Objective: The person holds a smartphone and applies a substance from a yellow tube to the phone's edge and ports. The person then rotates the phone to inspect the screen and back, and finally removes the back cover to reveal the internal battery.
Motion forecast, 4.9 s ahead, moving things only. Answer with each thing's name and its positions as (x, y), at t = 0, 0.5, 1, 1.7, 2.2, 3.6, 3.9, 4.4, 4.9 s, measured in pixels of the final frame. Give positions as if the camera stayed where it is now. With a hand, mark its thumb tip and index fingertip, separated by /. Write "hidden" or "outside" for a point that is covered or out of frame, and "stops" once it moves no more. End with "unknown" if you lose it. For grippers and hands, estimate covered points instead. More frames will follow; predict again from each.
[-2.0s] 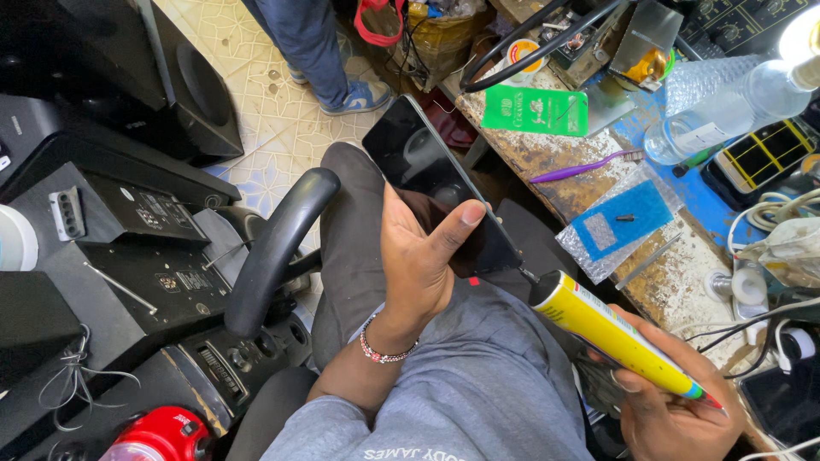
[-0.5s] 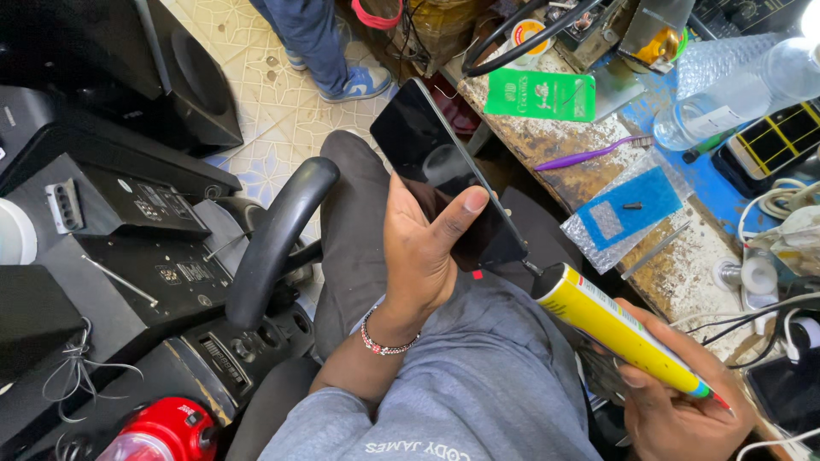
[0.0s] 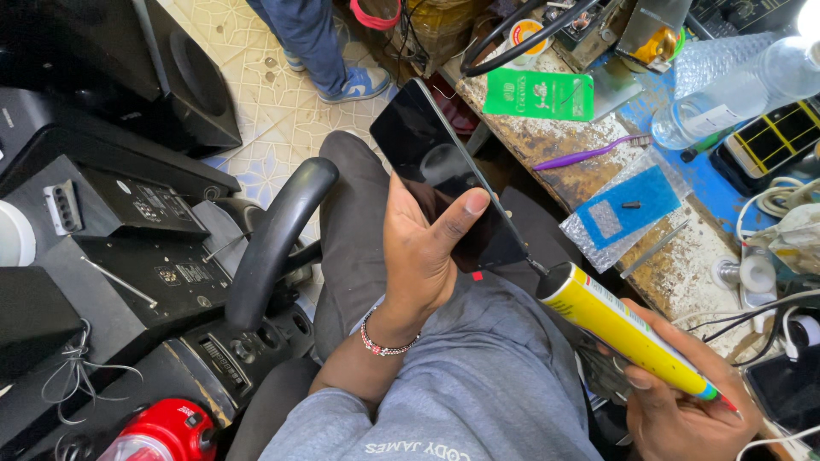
black smartphone: (447, 178) (446, 178) (448, 179) (450, 180) (450, 181) (448, 179) (448, 180) (467, 182) (477, 184)
yellow T-7000 glue tube: (628, 333) (625, 333) (628, 334) (632, 334) (635, 337) (624, 336) (623, 334) (694, 348) (749, 351)
left hand: (485, 202)/(444, 153) (485, 200)/(440, 149) (485, 202)/(444, 153) (486, 202)/(447, 162) (487, 203)/(449, 166) (482, 202)/(445, 165) (484, 202)/(445, 164) (480, 193)/(476, 179) (480, 187)/(472, 197)
right hand: (637, 369)/(657, 322) (631, 364)/(655, 324) (627, 363)/(649, 316) (635, 368)/(658, 323) (639, 368)/(660, 327) (625, 370)/(645, 321) (634, 364)/(650, 325) (732, 374)/(669, 328) (770, 382)/(702, 337)

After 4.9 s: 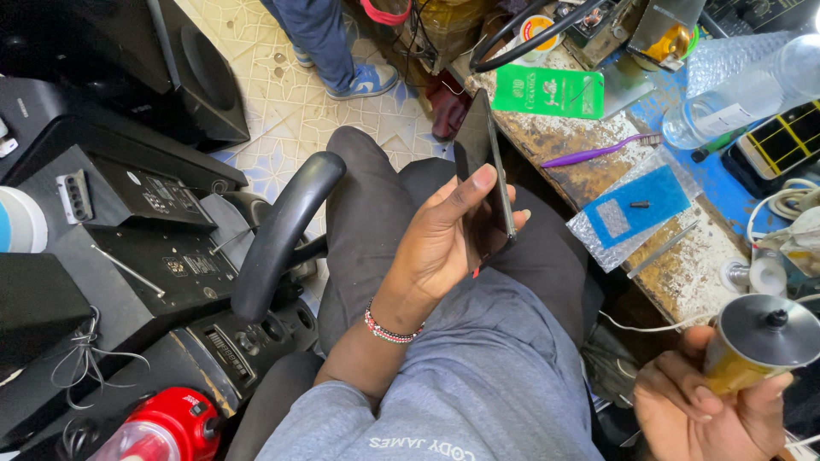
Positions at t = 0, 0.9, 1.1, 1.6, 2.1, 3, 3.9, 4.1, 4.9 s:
black smartphone: (484, 179) (526, 219) (537, 225) (513, 197) (503, 192) (509, 245) (548, 280) (550, 279) (471, 205)
yellow T-7000 glue tube: (756, 352) outside (752, 339) (733, 353) (722, 349) (753, 355) (742, 353) (741, 352) (688, 364)
left hand: (487, 183)/(479, 192) (563, 257)/(542, 169) (572, 248)/(558, 178) (526, 193)/(518, 177) (519, 179)/(522, 172) (556, 272)/(536, 242) (531, 271)/(548, 259) (532, 265)/(547, 258) (468, 181)/(489, 189)
right hand: (778, 383)/(709, 337) outside (801, 383)/(747, 332) (783, 391)/(716, 339) (776, 386)/(718, 336) (798, 401)/(778, 329) (789, 401)/(754, 372) (787, 397)/(761, 352) (640, 372)/(721, 361)

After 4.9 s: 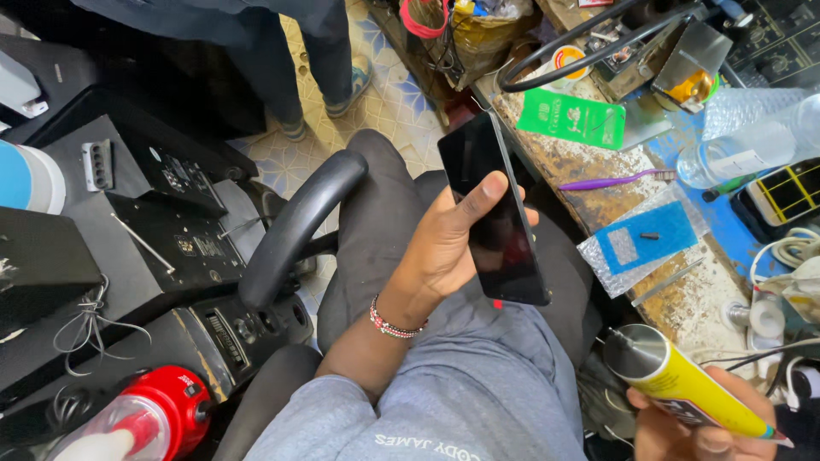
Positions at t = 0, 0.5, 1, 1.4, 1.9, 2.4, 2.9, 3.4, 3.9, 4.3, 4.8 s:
black smartphone: (496, 211) (487, 203) (479, 197) (479, 196) (563, 269) (576, 273) (577, 257) (575, 263) (565, 265) (578, 275) (499, 204)
yellow T-7000 glue tube: (688, 388) (676, 390) (673, 386) (682, 377) (669, 292) (624, 251) (632, 239) (632, 245) (624, 248) (622, 260) (638, 364)
small black glue cap: (650, 236) (650, 236) (650, 236) (650, 236) (650, 236) (650, 236) (653, 236) (701, 231) hidden hidden hidden
left hand: (498, 188)/(514, 199) (469, 163)/(491, 178) (454, 158)/(479, 173) (455, 156)/(478, 171) (592, 244)/(613, 243) (605, 264)/(626, 251) (610, 244)/(626, 221) (609, 248)/(628, 225) (593, 244)/(621, 233) (615, 257)/(615, 257) (496, 171)/(517, 182)
right hand: (640, 393)/(720, 388) (639, 418)/(688, 388) (655, 388)/(698, 380) (716, 408)/(698, 357) (676, 335)/(657, 291) (593, 300)/(602, 272) (651, 248)/(657, 230) (712, 247)/(718, 231) (689, 264)/(683, 244) (582, 300)/(588, 257) (624, 383)/(603, 363)

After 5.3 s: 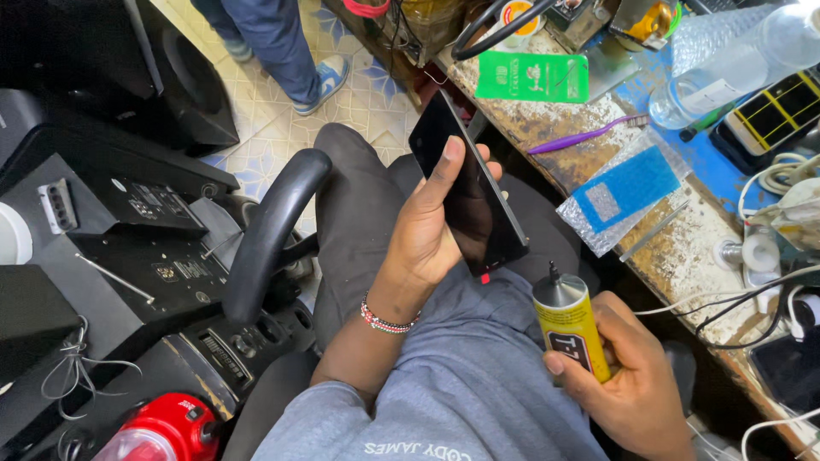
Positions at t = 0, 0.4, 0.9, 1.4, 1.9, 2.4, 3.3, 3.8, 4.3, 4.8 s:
black smartphone: (469, 186) (465, 185) (464, 184) (464, 183) (462, 182) (461, 181) (521, 248) (523, 255) (530, 266) (530, 259)
yellow T-7000 glue tube: (571, 333) (562, 324) (561, 322) (559, 320) (555, 323) (554, 322) (597, 221) (587, 212) (598, 255) (592, 223)
left hand: (454, 154)/(485, 160) (453, 153)/(480, 161) (453, 154)/(476, 158) (453, 154)/(476, 158) (450, 152)/(477, 158) (450, 152)/(475, 158) (532, 209)/(588, 196) (543, 228)/(588, 200) (559, 261)/(615, 244) (560, 245)/(604, 209)
right hand: (546, 361)/(558, 350) (536, 353)/(550, 342) (536, 351)/(552, 343) (537, 351)/(549, 340) (534, 353)/(551, 348) (534, 352)/(549, 347) (570, 253)/(584, 232) (559, 247)/(570, 207) (544, 285)/(546, 244) (552, 259)/(560, 239)

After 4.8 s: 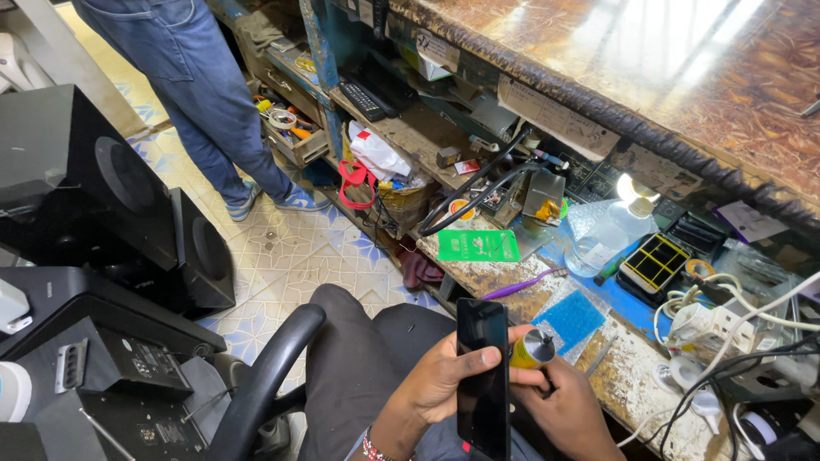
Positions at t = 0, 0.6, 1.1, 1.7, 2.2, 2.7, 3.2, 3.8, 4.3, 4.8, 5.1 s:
small black glue cap: hidden (578, 359) (599, 320) (569, 324) (562, 334) (561, 334) (561, 336) (548, 346) hidden hidden hidden
left hand: (497, 360)/(531, 338) (495, 351)/(525, 333) (493, 352)/(520, 325) (499, 356)/(524, 324) (501, 358)/(524, 325) (500, 359)/(523, 327) (501, 360)/(522, 330) (500, 363)/(527, 338) (505, 371)/(535, 347) (506, 377)/(532, 349) (506, 377)/(534, 354)
right hand: (512, 388)/(516, 370) (583, 375)/(566, 351) (605, 340)/(597, 314) (571, 339)/(576, 323) (567, 347)/(573, 333) (566, 346)/(573, 333) (566, 343)/(571, 330) (551, 360)/(545, 345) (561, 382)/(541, 353) (553, 384)/(534, 364) (540, 374)/(577, 381)

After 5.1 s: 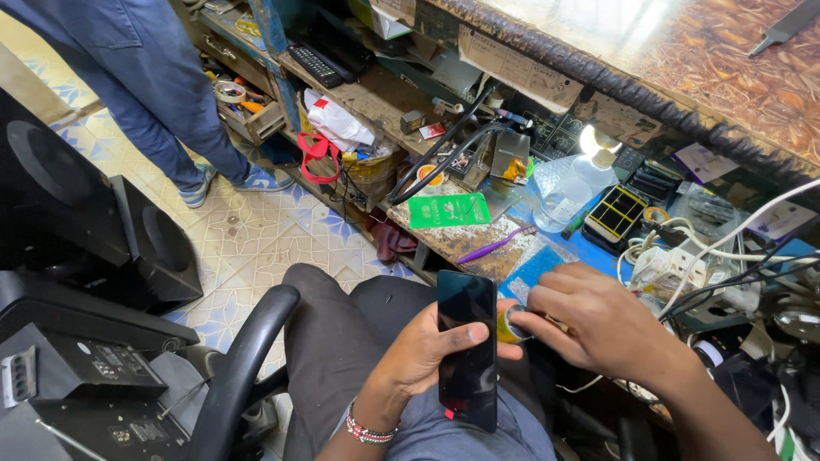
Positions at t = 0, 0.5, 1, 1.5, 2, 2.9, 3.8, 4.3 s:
black smartphone: (468, 350) (467, 348) (473, 348) (410, 296) stops
yellow T-7000 glue tube: (509, 321) (510, 319) (516, 318) (590, 272) (584, 272) (561, 275) stops
left hand: (485, 337)/(510, 312) (486, 336)/(508, 310) (491, 334)/(510, 309) (413, 282)/(425, 284) (418, 275)/(423, 284) stops
right hand: (517, 330)/(553, 333) (519, 330)/(521, 327) (528, 321)/(537, 316) (631, 307)/(635, 311) (602, 313)/(611, 319) (575, 320)/(578, 321) stops

